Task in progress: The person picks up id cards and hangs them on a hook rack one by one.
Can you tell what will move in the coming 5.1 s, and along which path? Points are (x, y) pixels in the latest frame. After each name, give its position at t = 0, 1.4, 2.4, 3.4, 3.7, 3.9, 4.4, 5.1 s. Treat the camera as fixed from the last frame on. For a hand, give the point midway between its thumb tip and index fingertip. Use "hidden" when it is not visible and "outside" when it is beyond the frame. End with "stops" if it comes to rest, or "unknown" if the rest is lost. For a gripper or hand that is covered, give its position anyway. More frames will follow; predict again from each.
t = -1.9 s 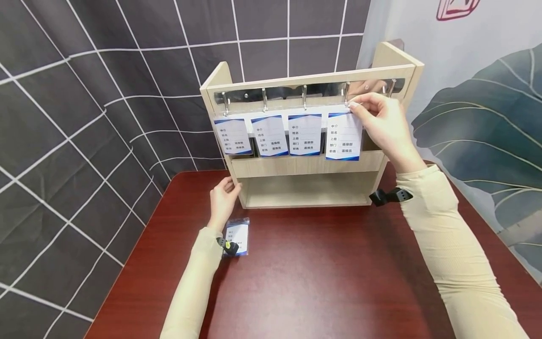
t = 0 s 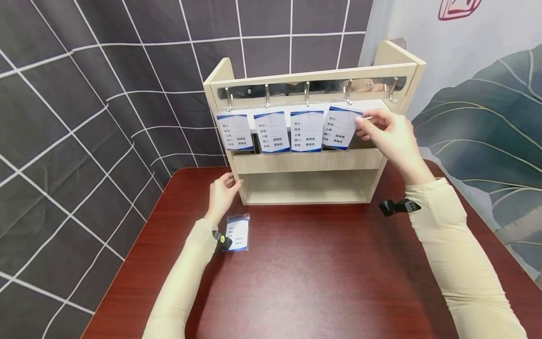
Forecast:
blue and white ID card: (237, 233) (237, 233) (237, 232) (254, 231) (266, 233) (272, 233) (276, 236) (277, 236)
right hand: (362, 120) (284, 214) (253, 243) (268, 248) (279, 250) (286, 251) (292, 252) (287, 223)

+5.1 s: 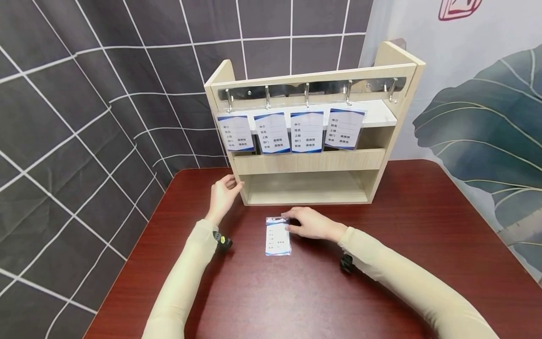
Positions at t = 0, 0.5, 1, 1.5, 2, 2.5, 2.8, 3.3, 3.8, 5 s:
blue and white ID card: (278, 236) (278, 236) (277, 236) (277, 236) (278, 237) (279, 237) (278, 237) (280, 230) (274, 225) (267, 185)
right hand: (287, 223) (285, 214) (285, 219) (287, 223) (286, 223) (285, 223) (285, 223) (285, 214) (279, 209) (278, 165)

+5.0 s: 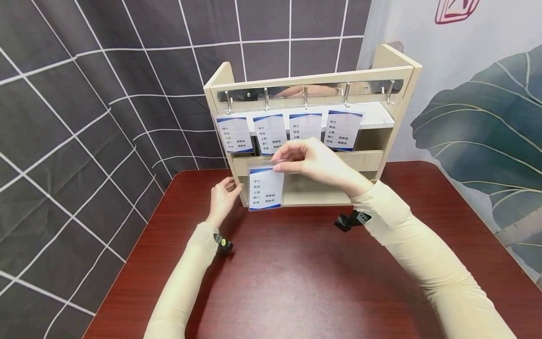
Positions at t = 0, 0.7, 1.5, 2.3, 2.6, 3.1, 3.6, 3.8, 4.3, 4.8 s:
blue and white ID card: (266, 186) (297, 147) (383, 121) (396, 130) (390, 131) stops
right hand: (276, 166) (312, 124) (412, 94) (417, 105) (409, 107) (402, 106) (402, 104) stops

